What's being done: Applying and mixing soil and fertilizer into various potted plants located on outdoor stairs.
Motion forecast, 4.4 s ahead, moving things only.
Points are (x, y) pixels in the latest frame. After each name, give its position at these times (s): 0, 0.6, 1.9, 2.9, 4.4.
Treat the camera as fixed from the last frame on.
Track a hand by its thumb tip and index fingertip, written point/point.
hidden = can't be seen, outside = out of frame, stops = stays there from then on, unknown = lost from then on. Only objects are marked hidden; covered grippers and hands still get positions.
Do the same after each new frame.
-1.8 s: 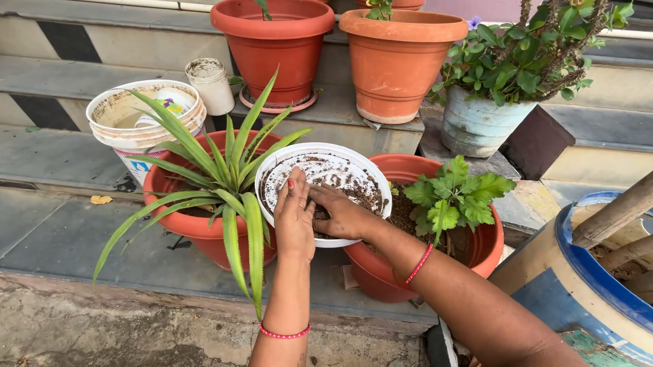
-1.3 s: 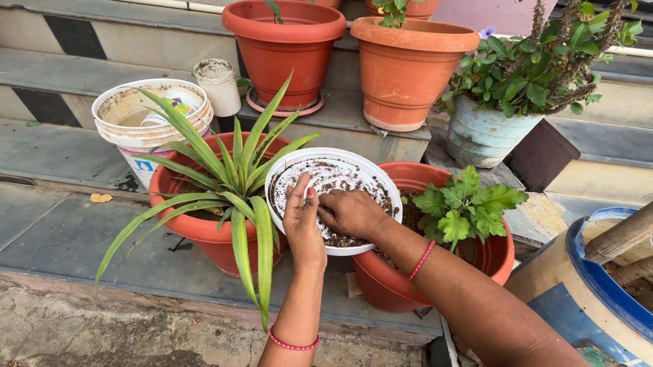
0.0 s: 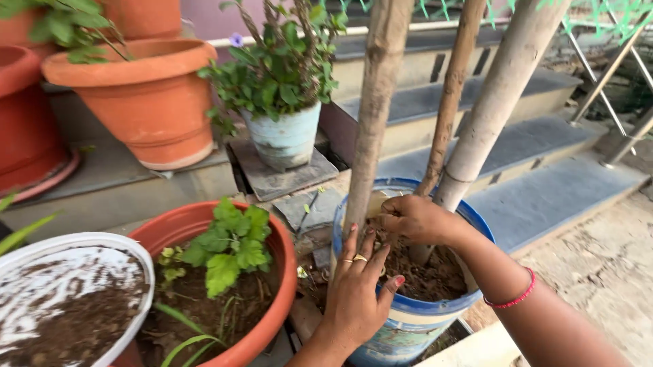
left hand: (398, 277)/(385, 246) (403, 263)/(391, 271) (401, 277)/(405, 271) (401, 284)/(400, 284) (267, 304)/(271, 285)
right hand: (383, 220)/(389, 226) (379, 208)/(383, 206) (461, 260)/(455, 260) (426, 249)/(409, 248) (348, 247)/(330, 242)

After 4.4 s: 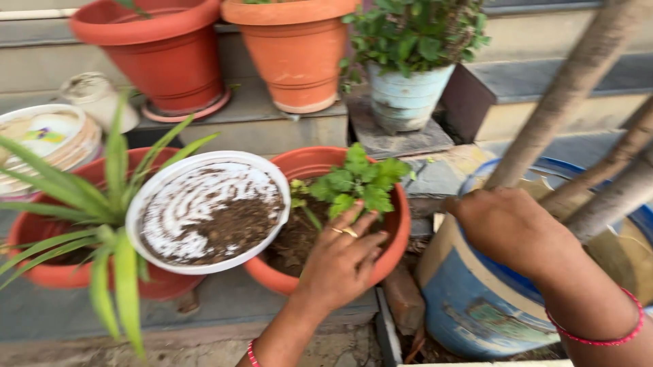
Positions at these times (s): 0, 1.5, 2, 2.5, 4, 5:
white round plastic tray with soil mix: (209, 212) (254, 178) (272, 165) (277, 156) (286, 160) (271, 180)
left hand: (373, 250)/(380, 233) (111, 253)/(110, 216) (123, 248)/(126, 212) (138, 242)/(126, 206) (135, 241)/(140, 200) (201, 218)/(210, 211)
right hand: (465, 215)/(443, 208) (310, 166)/(302, 166) (319, 160)/(314, 160) (321, 159)/(318, 159) (330, 157)/(329, 157) (320, 164)/(320, 164)

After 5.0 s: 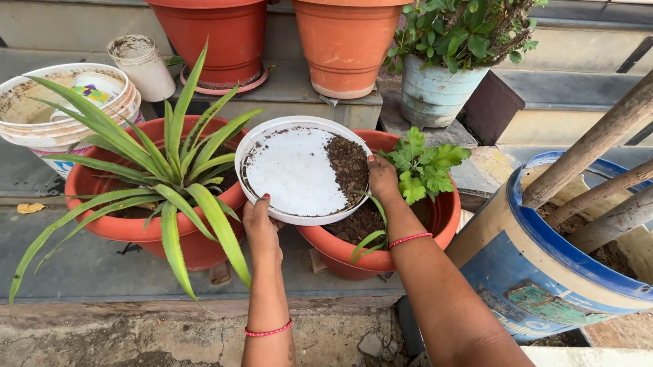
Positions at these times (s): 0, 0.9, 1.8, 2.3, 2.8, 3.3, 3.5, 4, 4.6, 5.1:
white round plastic tray with soil mix: (304, 170) (305, 171) (294, 190) (298, 177) (301, 185) (296, 186) (289, 173) (307, 175) (305, 164) (312, 181)
left hand: (265, 197)/(269, 191) (263, 197)/(267, 190) (223, 204)/(233, 187) (225, 194)/(244, 183) (230, 192)/(253, 186) (228, 203)/(246, 192) (275, 206)/(234, 205) (265, 201)/(244, 179) (255, 197)/(256, 182) (262, 188)/(256, 174)
right hand: (369, 157)/(366, 157) (370, 159)/(365, 162) (349, 144)/(344, 153) (360, 142)/(354, 150) (361, 152)/(356, 155) (361, 155)/(354, 161) (358, 155)/(350, 159) (363, 161)/(356, 162) stops

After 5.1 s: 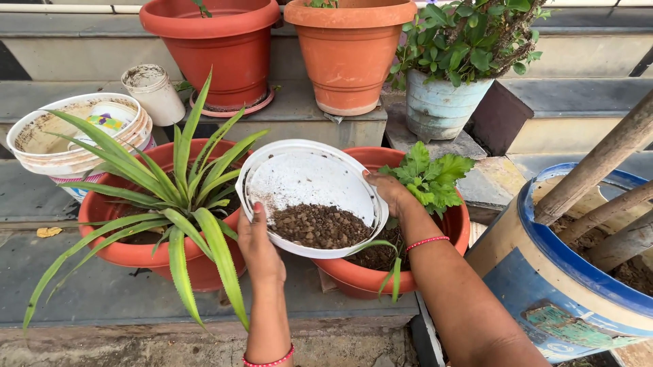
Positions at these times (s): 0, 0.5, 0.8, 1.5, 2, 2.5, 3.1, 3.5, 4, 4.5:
white round plastic tray with soil mix: (312, 199) (305, 184) (303, 178) (302, 190) (303, 190) (304, 191) (307, 193) (298, 199) (286, 201) (226, 191)
left hand: (258, 209)/(254, 194) (266, 217)/(267, 201) (262, 214)/(261, 197) (248, 213)/(245, 198) (246, 214)/(255, 204) (268, 218)/(261, 199) (254, 217)/(262, 214) (252, 212)/(266, 206) (241, 212)/(251, 203) (194, 219)/(191, 206)
right hand: (365, 175)/(357, 180) (366, 174)/(359, 176) (367, 172)/(359, 176) (360, 169)/(354, 172) (360, 170)/(357, 176) (362, 167)/(354, 171) (364, 168)/(357, 172) (315, 173)/(328, 169) (281, 171)/(293, 178) (328, 193)/(332, 201)

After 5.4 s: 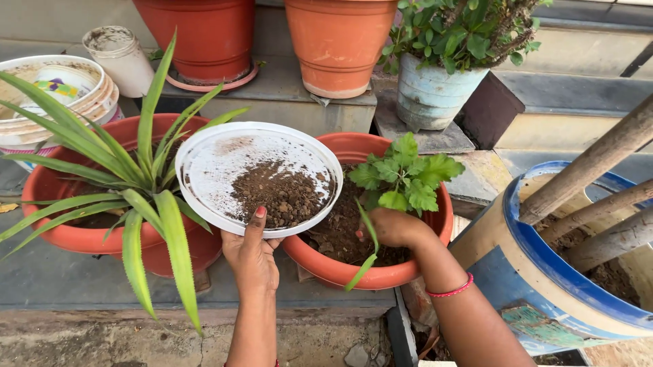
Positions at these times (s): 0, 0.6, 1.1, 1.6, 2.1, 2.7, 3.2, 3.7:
white round plastic tray with soil mix: (259, 179) (267, 178) (270, 175) (272, 176) (290, 175) (306, 183) (290, 182) (224, 164)
left hand: (261, 213)/(244, 197) (273, 210)/(252, 197) (274, 210)/(254, 199) (276, 210)/(255, 197) (280, 212)/(268, 196) (283, 204)/(280, 193) (266, 206)/(263, 194) (221, 201)/(203, 186)
right hand: (358, 235)/(364, 234) (379, 203)/(373, 201) (386, 197)/(375, 190) (390, 205)/(373, 187) (384, 194)/(372, 188) (309, 220)/(313, 187) (322, 170)/(317, 165) (367, 136)/(370, 140)

